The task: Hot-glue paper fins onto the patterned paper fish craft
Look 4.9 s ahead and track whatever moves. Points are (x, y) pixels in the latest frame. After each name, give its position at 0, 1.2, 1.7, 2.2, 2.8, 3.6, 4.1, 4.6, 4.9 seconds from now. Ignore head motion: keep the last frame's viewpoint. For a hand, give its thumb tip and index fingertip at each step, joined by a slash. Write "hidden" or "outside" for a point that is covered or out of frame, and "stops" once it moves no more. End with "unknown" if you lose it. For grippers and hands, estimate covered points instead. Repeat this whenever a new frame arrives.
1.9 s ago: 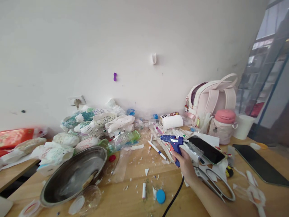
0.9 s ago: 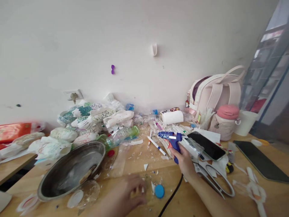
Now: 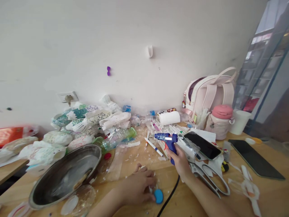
blue hot glue gun: (169, 141) (169, 142) (169, 142) (168, 141) (169, 141) (169, 140) (169, 141) (172, 139) (174, 136)
left hand: (154, 200)/(152, 193) (147, 186)/(149, 193) unknown

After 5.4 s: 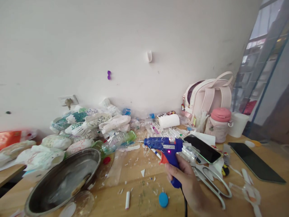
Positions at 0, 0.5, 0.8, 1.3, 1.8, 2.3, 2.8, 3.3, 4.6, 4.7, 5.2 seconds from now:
blue hot glue gun: (168, 149) (173, 149) (175, 151) (166, 152) (165, 160) (166, 163) (165, 160) (164, 161) stops
left hand: (188, 175)/(192, 175) (163, 184)/(168, 184) (154, 172)/(158, 165) (152, 170)/(155, 174) (144, 169)/(147, 175) (141, 166)/(142, 173) (138, 164)/(141, 169) (139, 163)/(141, 170) (140, 165)/(142, 171) (140, 165)/(142, 169) (139, 166)/(141, 168)
right hand: (165, 163)/(169, 170) (171, 163)/(172, 168) (172, 162)/(170, 159) (166, 161)/(166, 162) (167, 165)/(170, 170) (167, 168)/(168, 171) stops

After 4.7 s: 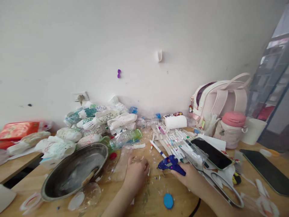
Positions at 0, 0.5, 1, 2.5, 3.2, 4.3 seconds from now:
blue hot glue gun: (170, 164) (169, 164) (171, 164) (167, 161) (162, 152) (160, 153)
left hand: (145, 164)/(147, 169) (145, 164)/(146, 167) (145, 164)/(147, 166) (147, 158)/(146, 166) (144, 159)/(143, 166) (147, 167)/(148, 172)
right hand: (172, 170)/(172, 171) (171, 170)/(172, 172) (172, 170)/(172, 172) (169, 168)/(170, 170) (163, 160)/(165, 162) (160, 158)/(162, 160)

